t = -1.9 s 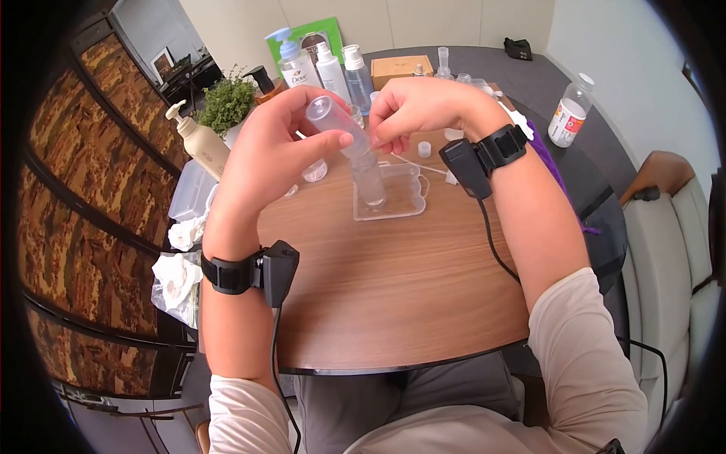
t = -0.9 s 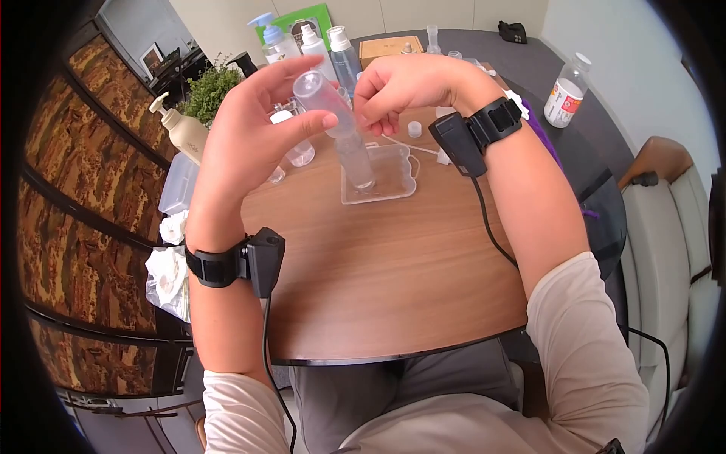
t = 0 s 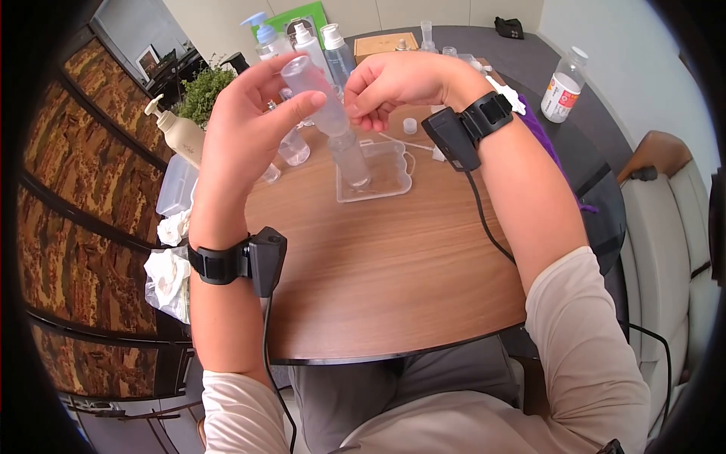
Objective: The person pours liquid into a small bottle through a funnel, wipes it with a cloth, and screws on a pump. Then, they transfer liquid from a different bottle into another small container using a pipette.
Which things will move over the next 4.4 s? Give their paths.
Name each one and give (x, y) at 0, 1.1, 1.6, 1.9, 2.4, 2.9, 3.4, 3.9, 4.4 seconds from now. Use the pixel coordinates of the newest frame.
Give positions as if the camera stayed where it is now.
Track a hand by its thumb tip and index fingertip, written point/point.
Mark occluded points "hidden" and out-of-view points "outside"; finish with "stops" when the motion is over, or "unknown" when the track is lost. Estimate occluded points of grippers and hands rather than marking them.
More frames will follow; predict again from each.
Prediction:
left hand: (323, 94)/(311, 61) (335, 111)/(320, 66) (328, 114)/(315, 67) (328, 110)/(314, 66) (323, 106)/(308, 60) (329, 105)/(313, 64) (326, 104)/(312, 61) (325, 104)/(308, 61) (327, 90)/(318, 65)

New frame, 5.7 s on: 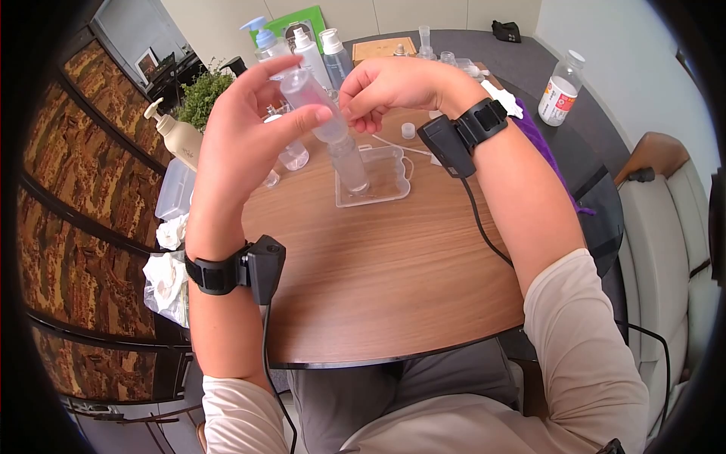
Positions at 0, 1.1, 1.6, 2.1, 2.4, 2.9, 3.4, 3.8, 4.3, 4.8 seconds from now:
translucent squeeze bottle: (313, 102) (315, 103) (313, 102) (314, 108) (313, 104) (310, 103) (296, 94) (228, 87) (268, 162) (261, 164)
small translucent bottle cap: (408, 131) (408, 131) (408, 131) (408, 131) (408, 131) (408, 131) (408, 131) (408, 131) (408, 131) (379, 120)
small clear funnel: (338, 141) (339, 141) (339, 141) (340, 144) (341, 142) (337, 133) (336, 131) (346, 126) (340, 137) (340, 137)
left hand: (328, 112)/(307, 71) (328, 115)/(310, 73) (326, 115)/(309, 76) (329, 119)/(295, 52) (325, 120)/(302, 66) (323, 113)/(312, 75) (310, 100)/(296, 69) (213, 103)/(215, 81) (289, 173)/(287, 152) (245, 156)/(285, 163)
right hand: (343, 117)/(349, 126) (344, 116)/(348, 126) (344, 116)/(348, 126) (345, 118)/(349, 128) (346, 115)/(351, 126) (345, 114)/(352, 125) (346, 114)/(353, 125) (348, 114)/(360, 125) (347, 85)/(369, 89) (415, 133)/(405, 125)

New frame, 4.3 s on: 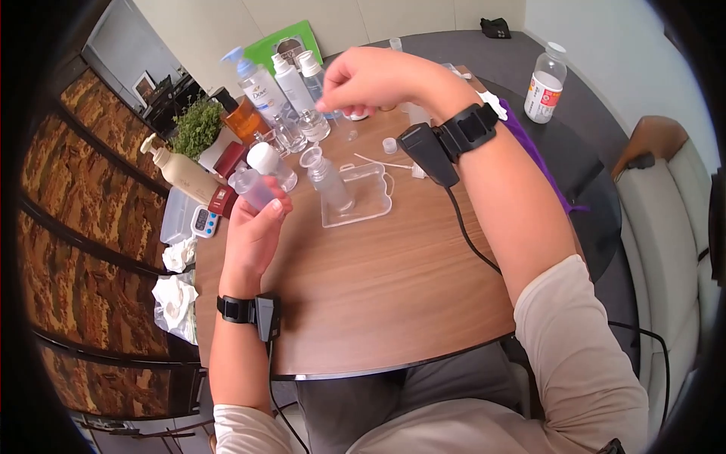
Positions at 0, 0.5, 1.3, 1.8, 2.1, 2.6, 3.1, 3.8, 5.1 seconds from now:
translucent squeeze bottle: (254, 191) (246, 193) (255, 189) (265, 203) (263, 193) (260, 197) (253, 190) (257, 188) (261, 184)
small translucent bottle cap: (389, 145) (355, 140) (272, 133) (268, 174) (270, 174) (264, 171) (263, 169) (264, 164) (264, 155)
left hand: (273, 200)/(272, 179) (233, 186)/(270, 189) (249, 197)/(265, 183) (245, 188)/(275, 185) (237, 187)/(258, 173) (242, 202)/(264, 174) (233, 191)/(245, 169) (231, 188)/(251, 166) (239, 195)/(273, 187)
right hand: (316, 112)/(339, 112) (395, 147)/(385, 140) (290, 134)/(276, 125) (282, 176)/(266, 173) (285, 177)/(270, 169) (277, 175)/(262, 168) (277, 173)/(262, 165) (278, 169)/(264, 161) (275, 162)/(257, 154)

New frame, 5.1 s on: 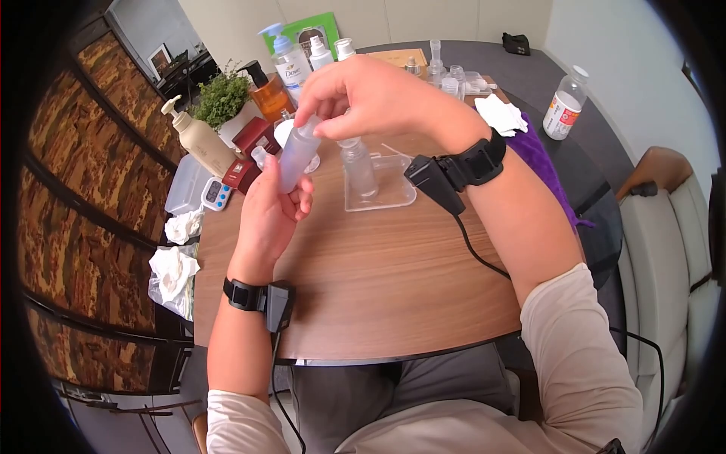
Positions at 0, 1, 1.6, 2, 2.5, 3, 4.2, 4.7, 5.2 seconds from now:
translucent squeeze bottle: (296, 157) (288, 150) (391, 86) (405, 106) (407, 110) (410, 122) stops
small translucent bottle cap: (310, 126) (307, 121) (382, 65) (400, 84) (403, 88) hidden hidden hidden hidden
left hand: (270, 165)/(305, 162) (278, 167)/(269, 137) (266, 158)/(279, 145) (278, 160)/(291, 148) (287, 163)/(301, 153) (293, 163)/(309, 162) unknown
right hand: (319, 134)/(300, 124) (322, 133)/(300, 127) (384, 67)/(373, 58) (403, 84)/(395, 77) (404, 87)/(398, 81) (360, 100)/(341, 89) (358, 123)/(355, 118) stops

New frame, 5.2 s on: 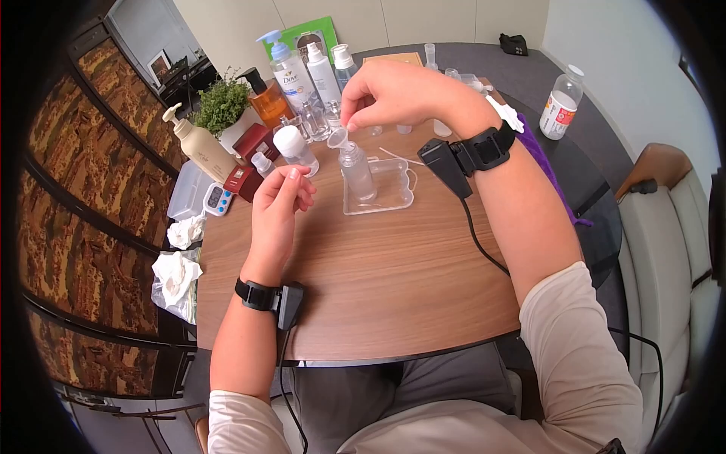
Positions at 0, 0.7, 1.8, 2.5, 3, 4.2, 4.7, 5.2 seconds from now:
small clear funnel: (338, 138) (392, 152) hidden (359, 54) (445, 37) hidden hidden hidden
right hand: (352, 127)/(349, 123) (349, 125)/(354, 122) (420, 141)/(408, 141) (378, 49)/(369, 42) (454, 28)/(455, 29) (438, 66)/(450, 58) (434, 152)/(435, 121) (437, 181)/(440, 148)

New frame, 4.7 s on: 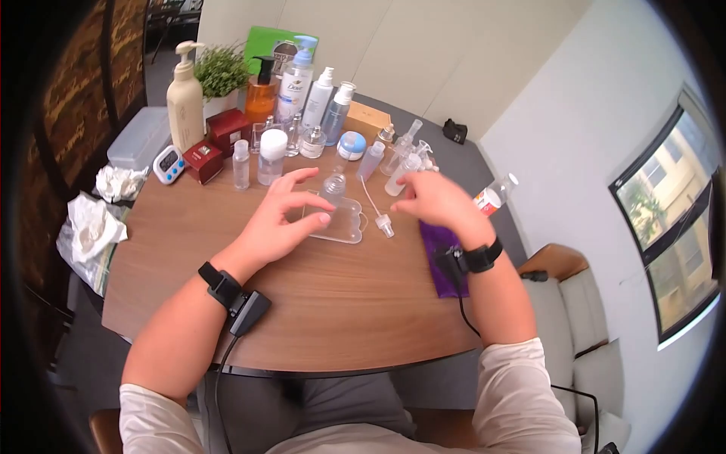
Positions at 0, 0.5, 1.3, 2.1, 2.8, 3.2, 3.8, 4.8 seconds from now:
spray pump with dip tube: (381, 219) (380, 215) (412, 159) (333, 171) (329, 174) (326, 180) (349, 179) (473, 187)
clear spray bottle body: (331, 191) (331, 191) (334, 192) (335, 189) (336, 191) (334, 195) (345, 200) (451, 205)
left hand: (322, 223)/(327, 210) (329, 245)/(341, 210) (326, 240)/(341, 209) (323, 239)/(339, 210) (321, 237)/(340, 211) (324, 238)/(340, 212) (302, 208)/(313, 196) (291, 202)/(299, 186)
right hand: (398, 207)/(403, 184) (382, 229)/(391, 204) (435, 170)/(423, 144) (349, 188)/(321, 170) (340, 192)/(315, 168) (335, 192)/(322, 177) (352, 191)/(347, 176) (471, 193)/(471, 187)

